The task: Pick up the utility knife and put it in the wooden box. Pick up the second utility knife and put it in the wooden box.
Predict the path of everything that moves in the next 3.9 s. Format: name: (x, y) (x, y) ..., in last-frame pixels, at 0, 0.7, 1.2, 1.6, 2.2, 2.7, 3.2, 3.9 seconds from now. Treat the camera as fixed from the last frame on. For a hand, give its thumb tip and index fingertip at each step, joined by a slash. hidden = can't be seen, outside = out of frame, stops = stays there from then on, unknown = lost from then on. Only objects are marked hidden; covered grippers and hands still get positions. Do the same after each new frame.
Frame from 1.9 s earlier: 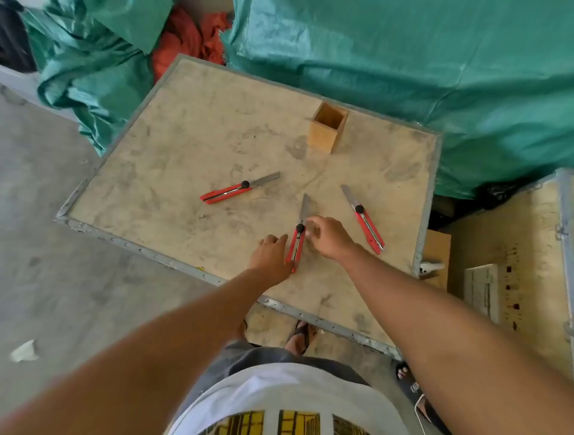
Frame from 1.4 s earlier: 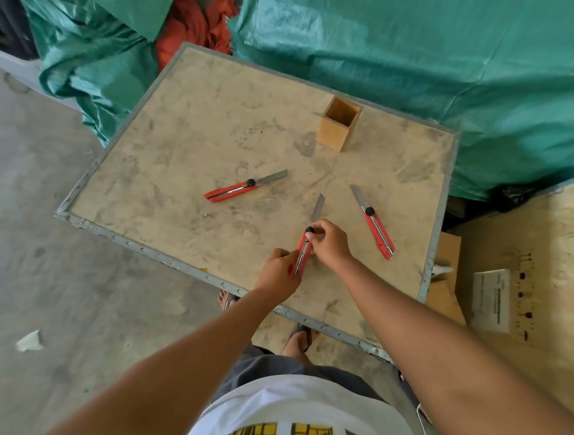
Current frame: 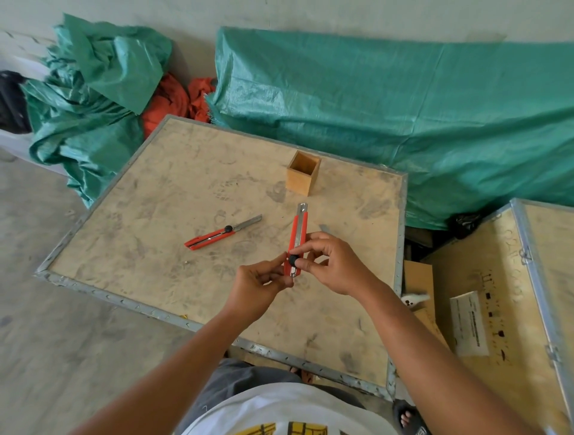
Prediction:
red utility knife: (298, 239) (296, 230) (309, 194) (324, 143) (313, 166) (314, 161) stops
left hand: (292, 281)/(291, 254) (290, 273)/(288, 245) (295, 231)/(298, 205) (300, 164)/(295, 147) (296, 169)/(294, 158) (281, 173)/(274, 164) (208, 232)/(200, 214) (206, 243)/(209, 236)
right hand: (295, 262)/(290, 251) (293, 256)/(291, 243) (309, 201)/(310, 190) (323, 148)/(322, 135) (319, 161)/(315, 152) (309, 170)/(306, 160) (239, 224)/(234, 220) (231, 225)/(231, 219)

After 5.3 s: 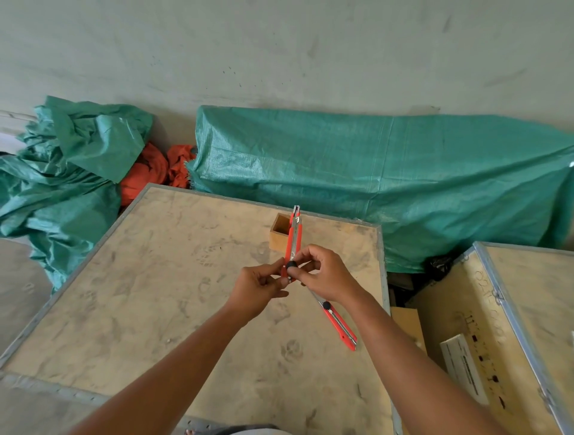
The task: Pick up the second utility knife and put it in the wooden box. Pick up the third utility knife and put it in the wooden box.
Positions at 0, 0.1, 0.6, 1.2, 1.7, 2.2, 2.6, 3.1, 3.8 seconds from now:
red utility knife: (293, 247) (292, 243) (294, 239) (296, 209) (288, 215) (283, 219) stops
red utility knife: (337, 323) (337, 323) (337, 323) (337, 323) (337, 323) (337, 323) (337, 323) (336, 324) (319, 314)
left hand: (287, 282)/(288, 262) (285, 277)/(286, 257) (287, 271)/(289, 251) (280, 236)/(282, 221) (274, 233)/(275, 225) (274, 233)/(274, 222) (297, 255)/(295, 246) (310, 292)/(314, 287) (303, 281)/(299, 273)
right hand: (290, 269)/(292, 261) (290, 265)/(287, 255) (289, 259)/(295, 253) (297, 217)/(294, 205) (292, 222)/(286, 213) (296, 226)/(291, 219) (322, 253)/(318, 245) (327, 309)/(324, 301) (315, 301)/(310, 288)

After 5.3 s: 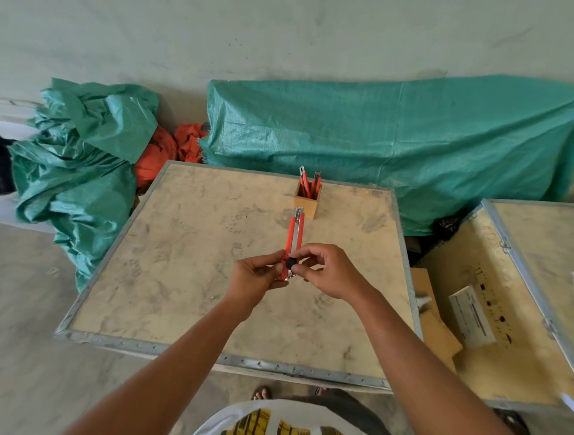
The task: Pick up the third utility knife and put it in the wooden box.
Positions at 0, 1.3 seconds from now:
red utility knife: (294, 243) (332, 168)
left hand: (282, 268)/(285, 255) (316, 192)/(316, 184)
right hand: (293, 268)/(290, 257) (333, 177)/(330, 166)

